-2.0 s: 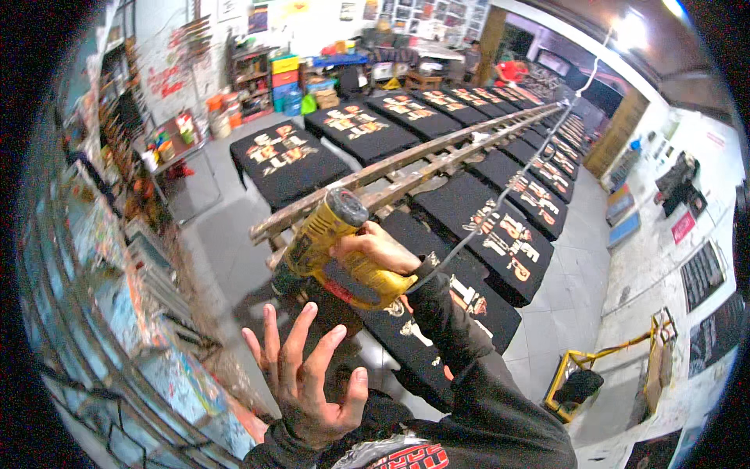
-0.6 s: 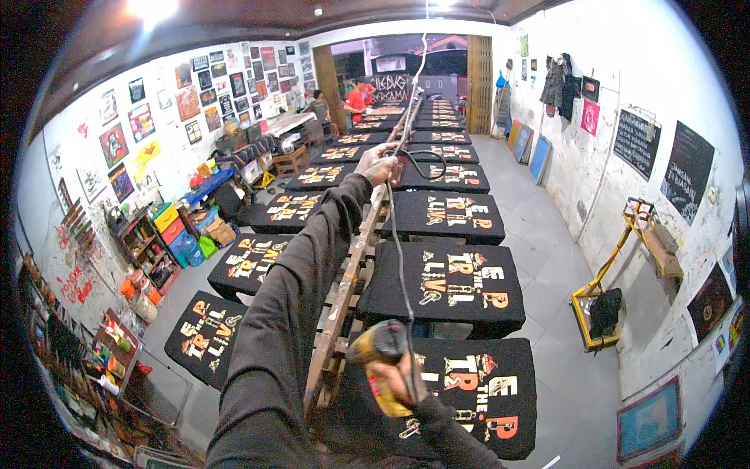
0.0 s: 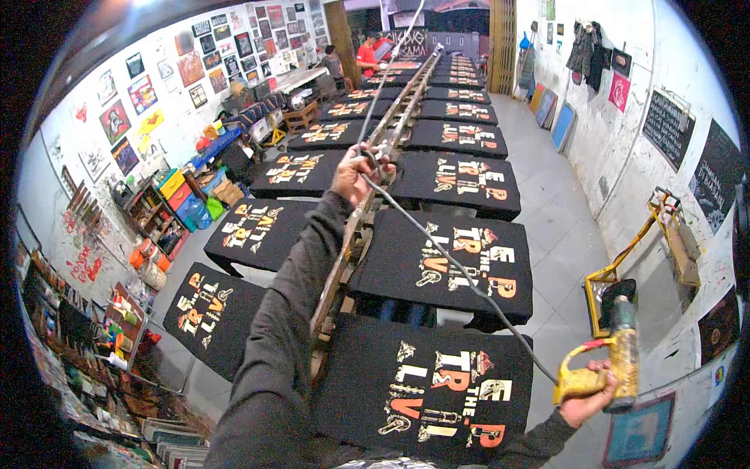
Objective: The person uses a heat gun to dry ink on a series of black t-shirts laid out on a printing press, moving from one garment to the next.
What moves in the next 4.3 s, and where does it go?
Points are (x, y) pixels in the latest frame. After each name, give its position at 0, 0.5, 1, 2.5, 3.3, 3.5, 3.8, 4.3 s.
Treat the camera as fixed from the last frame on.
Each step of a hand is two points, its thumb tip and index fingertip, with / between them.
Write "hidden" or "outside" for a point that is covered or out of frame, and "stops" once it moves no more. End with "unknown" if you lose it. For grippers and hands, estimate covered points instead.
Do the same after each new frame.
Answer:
yellow heat gun: (615, 358) (648, 401) (668, 412) (649, 463) (260, 393) (209, 367) (186, 331) (189, 301)
grey power cord: (384, 193) (418, 177) (434, 171) (349, 216) (163, 317) (144, 313) (142, 293) (149, 279)
left hand: (364, 166)/(363, 143) (408, 155)/(411, 159) (424, 153)/(431, 155) (348, 207)/(348, 199) (171, 306)/(170, 300) (150, 298)/(149, 295) (145, 287)/(147, 285) (152, 278)/(150, 277)
right hand: (609, 371)/(606, 363) (637, 410)/(637, 402) (656, 426)/(659, 413) (632, 460)/(635, 454) (263, 412)/(265, 412) (209, 380)/(213, 380) (184, 336)/(189, 340) (184, 307)/(193, 302)

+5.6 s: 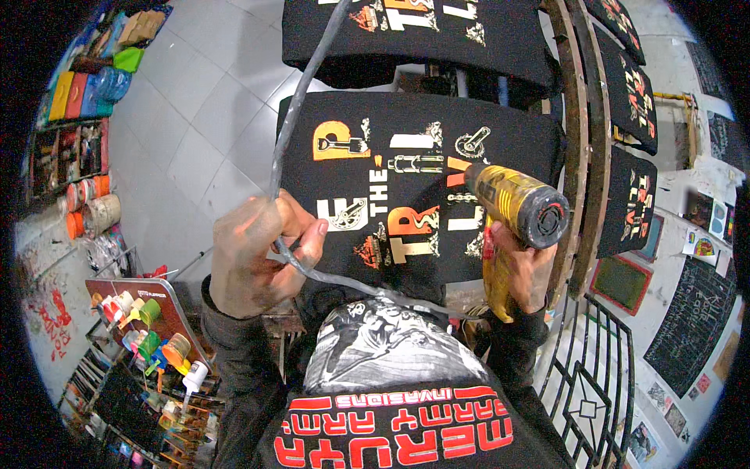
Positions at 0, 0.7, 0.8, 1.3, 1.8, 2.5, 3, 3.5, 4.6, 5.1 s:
yellow heat gun: (513, 206) (512, 210) (521, 208) (524, 205) (524, 206) (532, 207) (532, 202) (517, 198) (505, 187) (505, 190)
grey power cord: (279, 244) (285, 225) (284, 220) (321, 230) (310, 216) (327, 224) (308, 219) (307, 220) (301, 217) (299, 213)
left hand: (319, 231)/(295, 242) (322, 216)/(298, 224) (326, 215)/(302, 222) (345, 222)/(340, 219) (344, 211)/(324, 215) (345, 215)/(360, 174) (333, 211)/(332, 181) (329, 212)/(329, 163) (329, 209)/(310, 209) (327, 206)/(305, 207)
right hand: (499, 228)/(515, 208) (505, 229)/(526, 206) (507, 226)/(529, 203) (513, 226)/(529, 203) (516, 221)/(528, 198) (523, 218)/(536, 199) (517, 216)/(535, 195) (502, 211)/(519, 187) (494, 207)/(509, 184) (496, 207)/(510, 183)

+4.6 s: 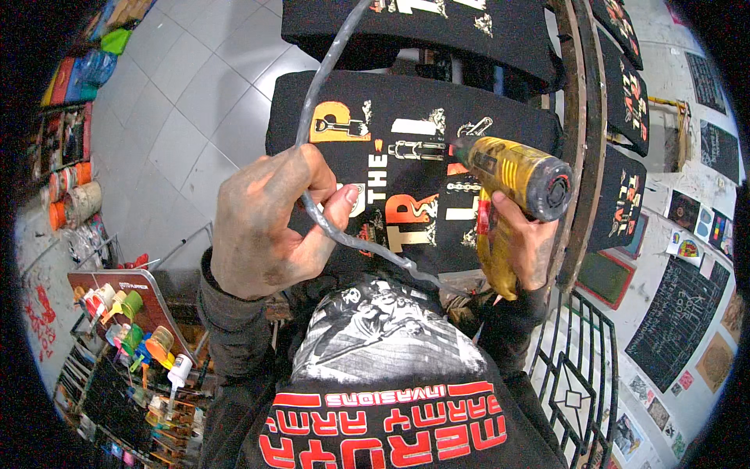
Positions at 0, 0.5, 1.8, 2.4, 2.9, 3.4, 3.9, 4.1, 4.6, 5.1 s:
yellow heat gun: (511, 178) (511, 182) (518, 206) (523, 201) (493, 235) (484, 241) (480, 246) (480, 247) (474, 251) (458, 254)
grey power cord: (307, 202) (304, 198) (325, 208) (324, 209) (348, 242) (346, 240) (329, 246) (337, 247) (342, 253) (335, 256)
left hand: (338, 194)/(318, 193) (335, 191)/(312, 191) (358, 206)/(332, 205) (358, 206)/(332, 205) (373, 233)/(346, 235) (375, 235)/(348, 234) (363, 241)/(336, 242) (366, 244)/(337, 244) (367, 246)/(341, 245) (359, 247)/(333, 247)
right hand: (500, 198)/(514, 176) (503, 198)/(515, 174) (506, 223)/(522, 200) (511, 216)/(527, 194) (476, 264)/(502, 235) (467, 267)/(489, 240) (463, 271)/(481, 245) (464, 270)/(485, 244) (456, 277)/(481, 247) (444, 280)/(467, 245)

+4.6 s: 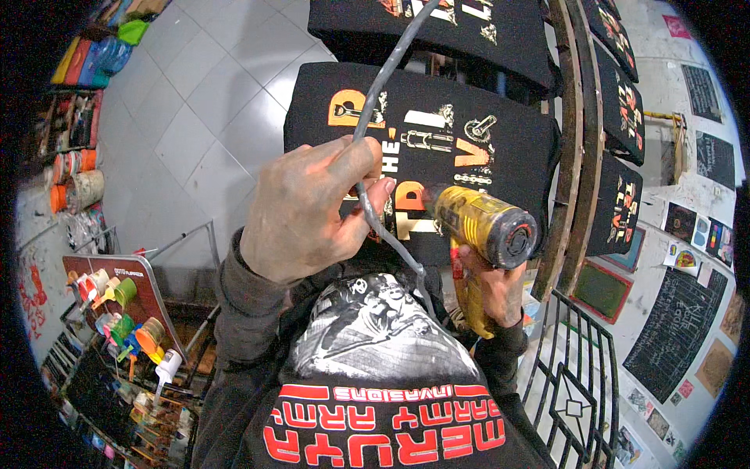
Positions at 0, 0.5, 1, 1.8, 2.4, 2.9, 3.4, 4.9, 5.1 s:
yellow heat gun: (480, 225) (466, 225) (463, 220) (458, 221) (454, 232) (461, 239) (450, 249) (485, 234) (486, 231)
grey power cord: (361, 190) (355, 192) (356, 193) (376, 193) (383, 192) (401, 197) stops
left hand: (386, 186)/(362, 180) (378, 186)/(354, 180) (383, 187)/(355, 181) (391, 179)/(371, 155) (396, 180)/(379, 155) (419, 186)/(400, 171) (416, 187)/(395, 174) stops
right hand: (464, 249)/(487, 223) (453, 249)/(474, 218) (447, 251)/(472, 216) (441, 253)/(462, 222) (440, 264)/(463, 219) (443, 276)/(471, 228) (434, 283)/(471, 229) (474, 257)/(496, 229) (472, 253)/(494, 228)

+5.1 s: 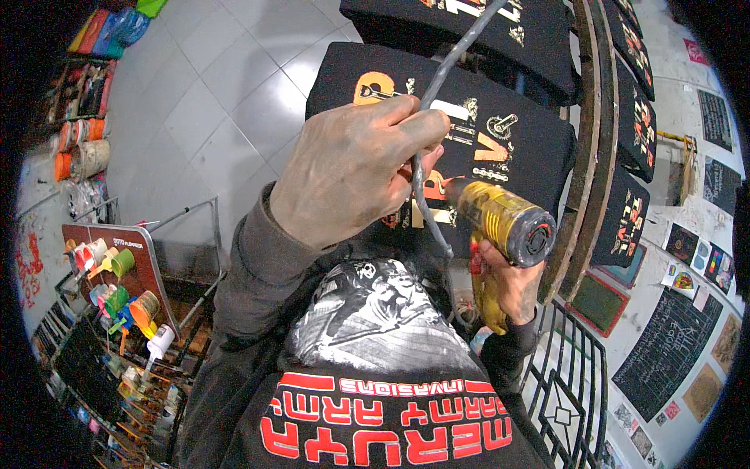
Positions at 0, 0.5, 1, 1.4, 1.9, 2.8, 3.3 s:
yellow heat gun: (498, 220) (470, 213) (464, 227) (471, 232) (485, 246) (475, 269) (475, 261)
grey power cord: (417, 166) (405, 159) (420, 148) (440, 146) (429, 143) (446, 157) (446, 153)
left hand: (435, 156)/(415, 142) (424, 147)/(404, 133) (440, 141)/(421, 122) (462, 140)/(440, 126) (459, 143)/(437, 129) (473, 161)/(461, 146) (474, 159)/(462, 143)
right hand: (482, 242)/(506, 219) (456, 237)/(483, 202) (449, 249)/(481, 208) (446, 259)/(493, 223) (459, 267)/(503, 240) (446, 286)/(498, 258) (445, 285)/(499, 256)

